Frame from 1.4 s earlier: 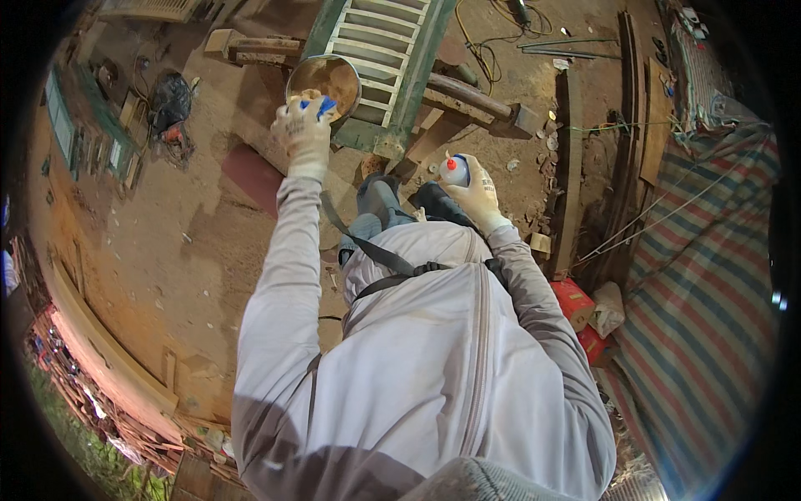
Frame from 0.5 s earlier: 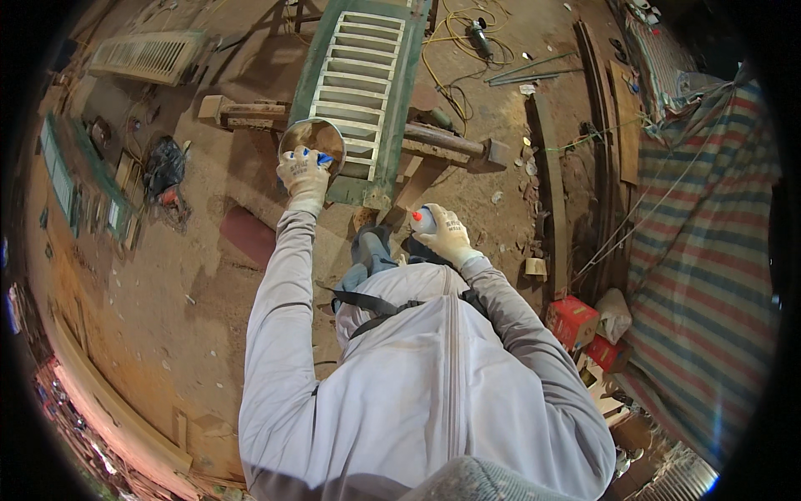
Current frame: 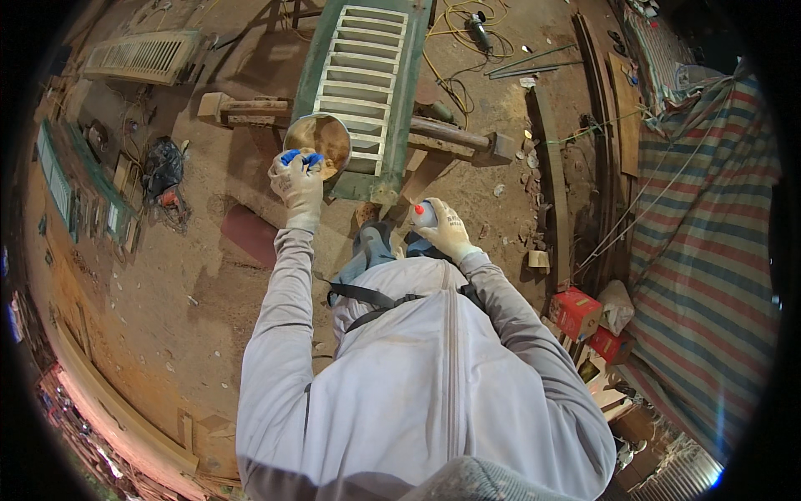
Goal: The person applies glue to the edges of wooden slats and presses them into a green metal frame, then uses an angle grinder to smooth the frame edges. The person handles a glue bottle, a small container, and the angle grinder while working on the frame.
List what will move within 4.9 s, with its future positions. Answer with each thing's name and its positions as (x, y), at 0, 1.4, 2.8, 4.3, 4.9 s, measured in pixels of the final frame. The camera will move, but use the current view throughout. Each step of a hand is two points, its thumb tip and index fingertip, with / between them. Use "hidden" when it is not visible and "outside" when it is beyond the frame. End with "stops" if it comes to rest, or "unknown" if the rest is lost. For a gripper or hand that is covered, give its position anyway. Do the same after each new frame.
white glue bottle with red nozzle: (424, 214) (416, 213) (399, 213) (401, 199) (410, 214)
left hand: (317, 160)/(307, 160) (299, 211)/(288, 214) (301, 216)/(289, 219) (300, 213)/(291, 217) (305, 210)/(294, 213)
right hand: (416, 230)/(426, 202) (408, 229)/(418, 200) (390, 226)/(407, 209) (391, 211)/(410, 196) (400, 225)/(418, 208)

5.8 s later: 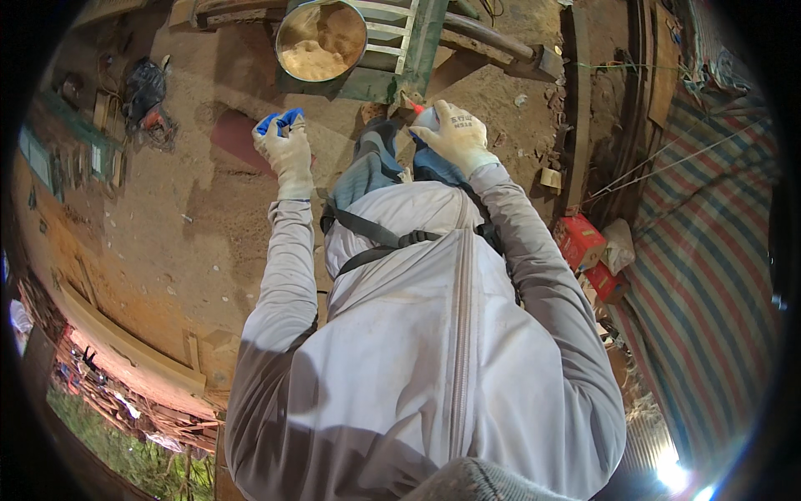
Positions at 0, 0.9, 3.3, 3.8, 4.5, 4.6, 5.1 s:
metal can of sawdust filler: (320, 41) (320, 41) (397, 73) (334, 45) stops
white glue bottle with red nozzle: (427, 119) (438, 121) (474, 110) (482, 109) (518, 105) (504, 96) (469, 77)
left hand: (301, 113)/(288, 118) (304, 109)/(291, 114) (358, 87)/(338, 61) (318, 60)/(306, 39) outside outside outside
right hand: (415, 130)/(437, 114) (426, 132)/(448, 118) (454, 120)/(491, 88) (467, 117)/(498, 85) (502, 108)/(529, 92) (489, 99)/(518, 84) (450, 79)/(486, 63)

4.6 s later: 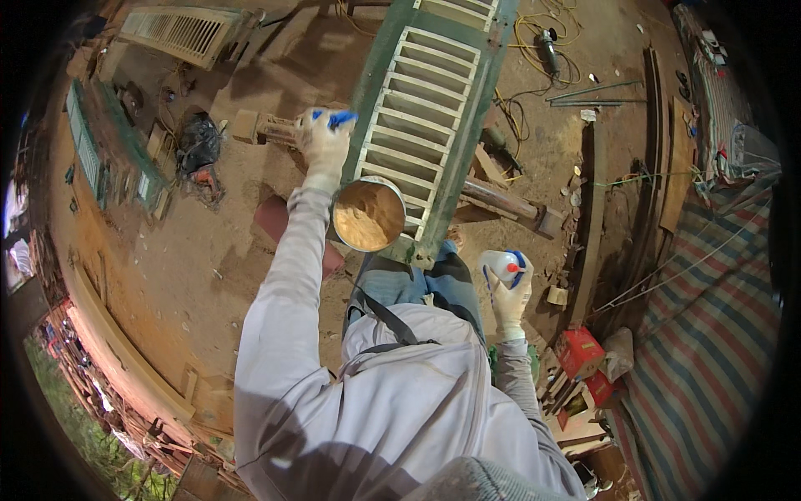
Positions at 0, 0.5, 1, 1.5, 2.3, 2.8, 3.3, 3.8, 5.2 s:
white glue bottle with red nozzle: (501, 266) (472, 255) (475, 214) (440, 136) (415, 120) (411, 116) (409, 116) (411, 127) (373, 211)
left hand: (354, 124)/(341, 118) (383, 95)/(373, 92) (384, 87)/(357, 87) (389, 93)/(358, 85) (364, 84)/(360, 85) (362, 84)/(360, 86) (362, 83)/(360, 86) (363, 84)/(360, 86) (348, 106)/(341, 98)
right hand: (487, 269)/(515, 254) (457, 256)/(488, 240) (461, 217)/(491, 200) (421, 142)/(444, 124) (406, 132)/(427, 108) (403, 129)/(422, 105) (401, 129)/(420, 105) (401, 143)/(423, 114) (401, 227)/(406, 192)

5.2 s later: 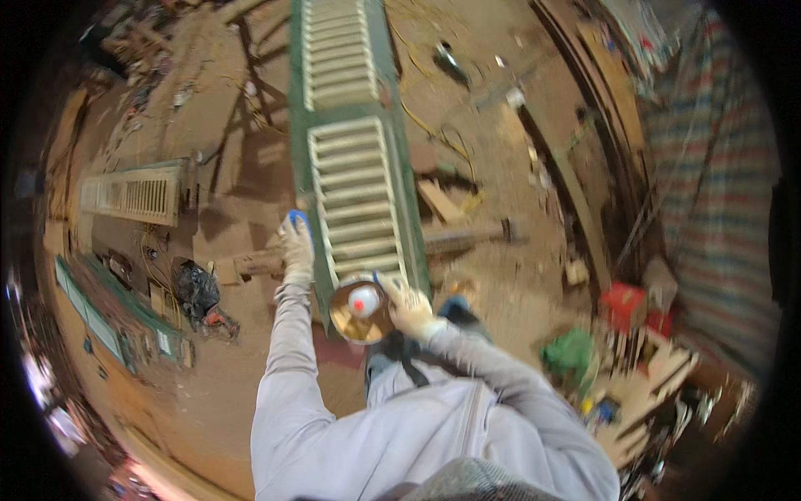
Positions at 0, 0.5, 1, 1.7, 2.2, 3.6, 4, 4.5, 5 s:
metal can of sawdust filler: (362, 311) (471, 308) (591, 263) (489, 116) (348, 141) (346, 127) stops
white glue bottle with red nozzle: (363, 302) (483, 296) (602, 250) (608, 90) outside outside outside (337, 34) (336, 40)
left hand: (304, 221)/(296, 215) (446, 307)/(434, 282) (570, 264)/(561, 244) (484, 136)/(466, 137) (351, 164)/(340, 184) (318, 64)/(301, 80) (307, 70)/(292, 83) (290, 74)/(286, 81) (285, 75)/(284, 84)
right hand: (393, 303)/(381, 273) (499, 313)/(498, 277) (597, 263)/(605, 235) (601, 96)/(603, 79) outside outside outside (344, 35)/(331, 31) (342, 42)/(333, 36)

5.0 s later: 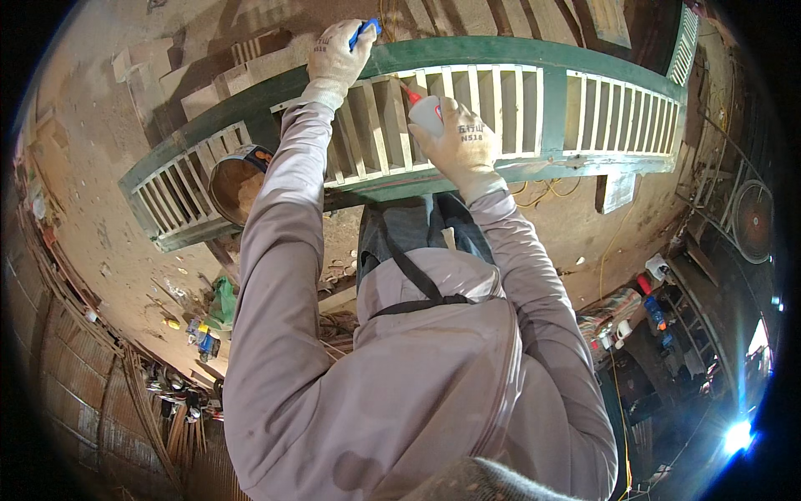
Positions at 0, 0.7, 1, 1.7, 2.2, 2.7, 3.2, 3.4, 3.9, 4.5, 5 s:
metal can of sawdust filler: (239, 185) (239, 185) (239, 185) (239, 185) (254, 189) (473, 255) (494, 313) (475, 301) (423, 267) (418, 267) (434, 276)
white glue bottle with red nozzle: (427, 115) (423, 110) (423, 114) (455, 185) (486, 215) (517, 322) (493, 316) (474, 305) (421, 273) (420, 275) (440, 276)
green angle grinder with sanding disc: (336, 197) (336, 197) (336, 197) (336, 197) (336, 197) (336, 197) (336, 197) (336, 197) (336, 197) (336, 197) (343, 171)
left hand: (371, 30)/(361, 27) (374, 29)/(363, 30) (371, 29)/(360, 30) (275, 97)/(278, 70) (240, 147)/(246, 136) (442, 202)/(454, 178) (481, 282)/(481, 270) (471, 282)/(476, 266) (401, 213)/(395, 207) (345, 209)/(338, 204) (355, 183)/(357, 190)
right hand: (414, 130)/(443, 105) (409, 123)/(441, 102) (410, 127)/(440, 110) (438, 201)/(462, 163) (453, 218)/(483, 182) (472, 297)/(507, 281) (472, 309)/(493, 308) (452, 302)/(455, 299) (407, 265)/(406, 266) (408, 268)/(409, 263) (436, 269)/(434, 264)

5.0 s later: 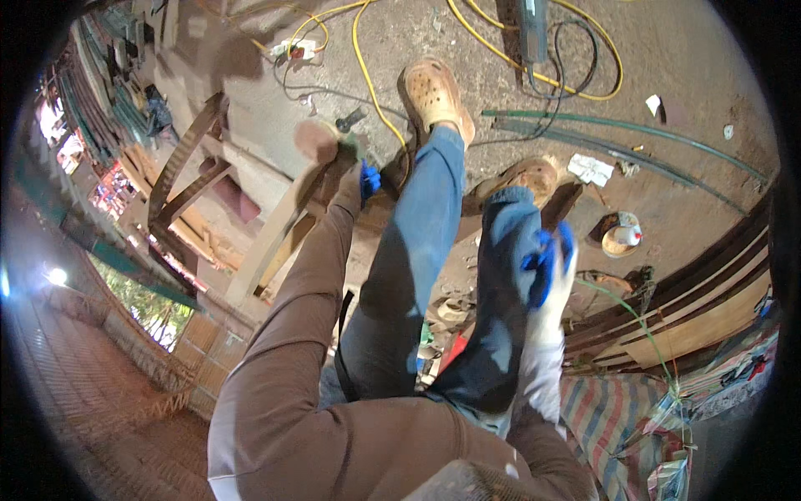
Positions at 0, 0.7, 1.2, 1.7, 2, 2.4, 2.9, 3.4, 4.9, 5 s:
green angle grinder with sanding disc: (338, 155) (323, 163) (177, 474) hidden hidden hidden hidden hidden hidden hidden
left hand: (355, 161)/(368, 166) (338, 167)/(337, 172) (266, 443)/(263, 425) outside unknown
right hand: (552, 243)/(559, 228) (471, 249)/(488, 223) (421, 389)/(451, 363) outside unknown

